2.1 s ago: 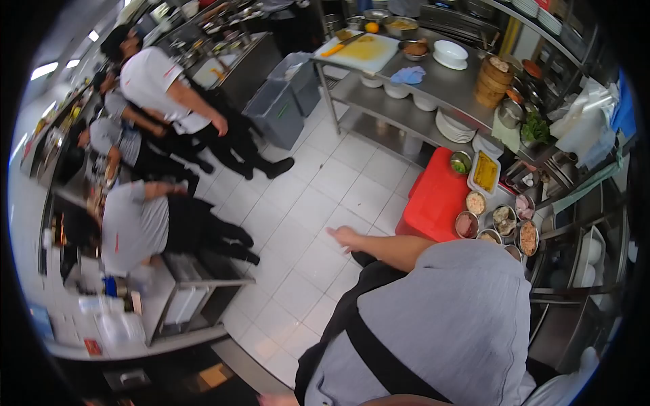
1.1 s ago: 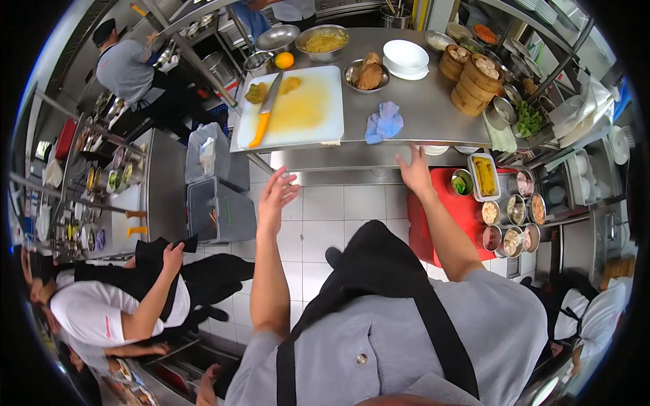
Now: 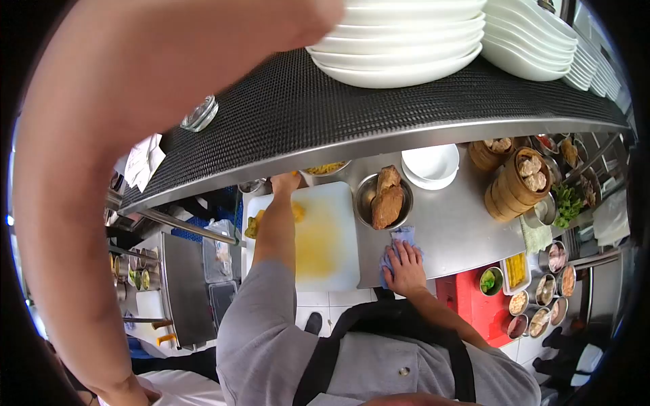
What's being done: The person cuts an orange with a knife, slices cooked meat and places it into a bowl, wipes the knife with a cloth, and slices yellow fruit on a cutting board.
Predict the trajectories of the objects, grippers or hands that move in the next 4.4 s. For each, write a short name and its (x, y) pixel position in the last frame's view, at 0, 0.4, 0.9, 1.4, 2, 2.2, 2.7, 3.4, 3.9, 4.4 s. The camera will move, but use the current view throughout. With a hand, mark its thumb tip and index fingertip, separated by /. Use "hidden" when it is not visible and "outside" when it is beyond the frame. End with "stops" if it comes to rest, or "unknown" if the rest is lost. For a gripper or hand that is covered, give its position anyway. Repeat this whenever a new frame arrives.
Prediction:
orange: (271, 209) (261, 244) (173, 334) (144, 333) (148, 333) (161, 328) (148, 339) (247, 282) (255, 273) (256, 273)
knife with orange handle: (273, 245) (273, 245) (273, 245) (273, 245) (273, 245) (273, 245) (273, 245) (302, 284) (305, 286) (282, 299)
left hand: (298, 162)/(282, 142) (269, 248)/(246, 242) (165, 329)/(171, 335) (144, 327)/(141, 338) (150, 330)/(146, 337) (161, 327)/(155, 330) (144, 338)/(146, 337) (244, 288)/(241, 277) (256, 284)/(249, 271) (256, 283)/(251, 268)
right hand: (386, 269)/(390, 248) (385, 271)/(387, 252) (382, 269)/(385, 254) (336, 307)/(334, 298) (362, 340)/(371, 337) (342, 337)/(349, 332) (257, 288)/(268, 281) (304, 318)/(311, 308) (319, 324)/(325, 317) (295, 328)/(298, 320)

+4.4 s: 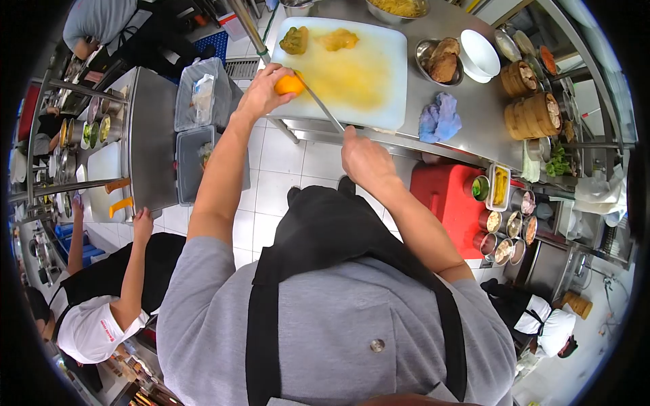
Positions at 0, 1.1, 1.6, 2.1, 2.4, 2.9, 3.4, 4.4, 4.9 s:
orange: (289, 85) (288, 84) (286, 85) (286, 84) (285, 85) (286, 83) (286, 90) (262, 229) (231, 255)
knife with orange handle: (330, 116) (314, 104) (323, 111) (311, 100) (315, 106) (313, 106) (371, 115) (380, 99) (384, 92)
thin orange slice: hidden hidden hidden hidden hidden (300, 76) (300, 76) (277, 161) (268, 199)
left hand: (291, 95)/(292, 74) (290, 92)/(289, 74) (287, 92)/(288, 74) (287, 91)/(286, 73) (286, 92)/(286, 76) (287, 92)/(287, 74) (295, 101)/(278, 67) (282, 238)/(243, 205) (244, 268)/(218, 234)
right hand: (354, 149)/(355, 140) (330, 123)/(331, 119) (350, 146)/(353, 141) (333, 125)/(334, 123) (334, 128)/(335, 127) (332, 128)/(332, 125) (394, 142)/(398, 139) (283, 78)/(281, 72) (270, 192)/(275, 189)

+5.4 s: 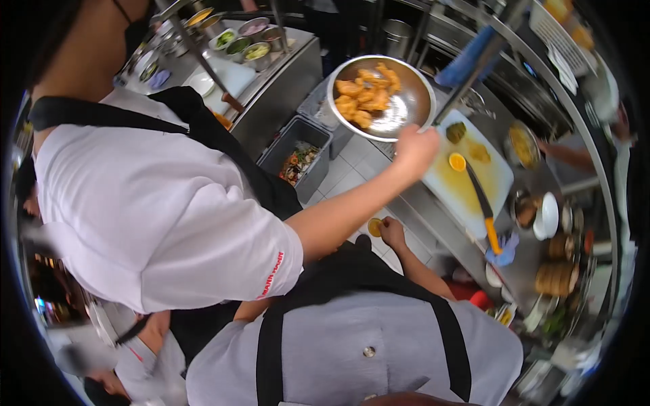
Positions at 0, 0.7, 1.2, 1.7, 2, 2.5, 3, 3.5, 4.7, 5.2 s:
orange: (297, 206) (263, 157) hidden hidden hidden (339, 181) (557, 299) (585, 298) (578, 301) (578, 301)
thin orange slice: (376, 227) (363, 183) (279, 93) (232, 85) stops
left hand: (341, 253)/(344, 219) (274, 150)/(255, 153) (220, 73)/(216, 68) (229, 43)/(228, 46) (229, 45)/(226, 48) (350, 185)/(338, 173) (553, 312)/(564, 294) (584, 306)/(584, 291) (535, 277)/(534, 274) (490, 203)/(486, 198)
right hand: (379, 223)/(382, 223) (365, 178)/(368, 179) (283, 87)/(286, 91) (245, 88)/(245, 90) (290, 123)/(293, 129) (388, 210)/(388, 207) (480, 345)/(472, 345) (426, 363)/(417, 363) (493, 323)/(492, 320) (509, 247)/(513, 241)

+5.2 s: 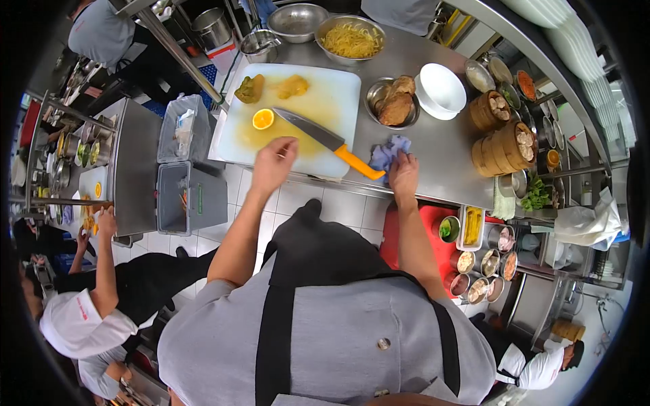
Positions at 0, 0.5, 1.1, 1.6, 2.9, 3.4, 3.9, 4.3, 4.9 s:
knife with orange handle: (331, 142) (332, 144) (324, 137) (330, 138) (330, 138) (329, 135) (337, 158) (384, 212) (417, 207)
orange end piece: (263, 119) (270, 116) (259, 121) (241, 124) (98, 224) (97, 217) (97, 217) hidden hidden
blue cloth: (389, 155) (402, 160) (402, 160) (393, 165) (402, 166) stops
left hand: (296, 144)/(294, 140) (273, 124)/(267, 103) (272, 127)/(250, 108) (254, 134)/(226, 120) (100, 218)/(101, 229) (110, 231)/(108, 234) (193, 147)/(195, 138) (406, 107)/(389, 78) (407, 99)/(392, 89)
right hand: (395, 159)/(399, 148) (368, 162)/(373, 151) (334, 144)/(331, 136) (390, 166)/(390, 156) (397, 162)/(402, 158) (334, 159)/(342, 151) (343, 182)/(355, 171) (384, 237)/(384, 245) (410, 239)/(403, 247)

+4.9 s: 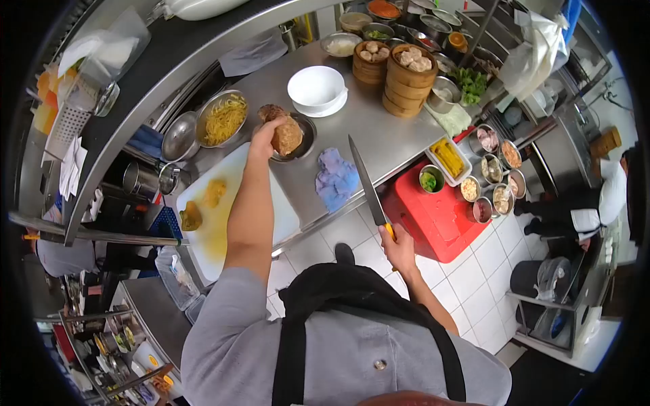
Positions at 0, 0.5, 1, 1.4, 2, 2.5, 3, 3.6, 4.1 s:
knife with orange handle: (372, 198) (310, 214) (281, 217) (283, 226) (283, 234) (275, 232) stops
piece of cooked meat: (281, 130) (240, 220) (245, 226) (253, 222) (247, 216) stops
left hand: (290, 128)/(277, 128) (232, 213)/(227, 213) (250, 246)/(227, 215) (245, 246)/(247, 209) (246, 235)/(229, 215) (245, 220)/(232, 200) (247, 215)/(240, 201) (244, 212)/(236, 199) (241, 212)/(239, 201)
right hand: (381, 231)/(385, 240) (320, 227)/(330, 231) (298, 242)/(306, 233) (292, 249)/(301, 243) (284, 258)/(294, 252) (280, 262)/(286, 256) stops

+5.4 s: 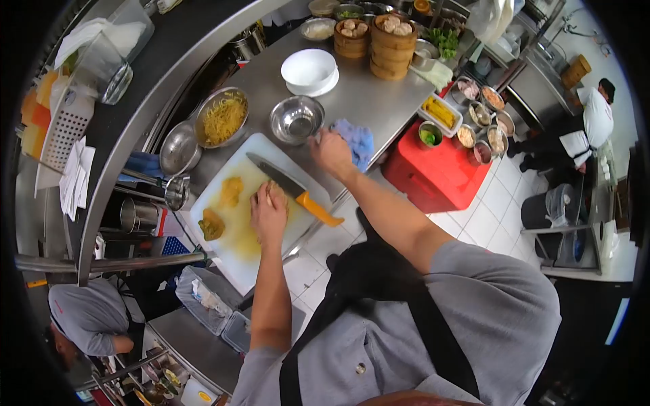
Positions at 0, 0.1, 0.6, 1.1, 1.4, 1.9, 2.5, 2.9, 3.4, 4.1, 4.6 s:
knife with orange handle: (296, 191) (296, 191) (296, 191) (291, 188) (286, 178) (303, 189) (312, 195) (312, 195) (311, 196) (309, 201) (306, 209)
piece of cooked meat: (274, 202) (274, 199) (272, 195) (270, 200) (269, 206) (267, 209) (265, 212) (264, 211) (268, 211) (274, 211) (275, 211)
small steel bowl: (297, 120) (297, 119) (349, 100) stops
right hand: (309, 142)/(321, 138) (316, 122)/(329, 124) (370, 107)/(370, 108) (313, 199)/(319, 186) (305, 210)/(309, 192) (325, 228)/(328, 212) (328, 227)/(332, 218) (328, 226)/(332, 219) (326, 226)/(332, 221) (329, 226)/(331, 223) (327, 239)/(329, 232)

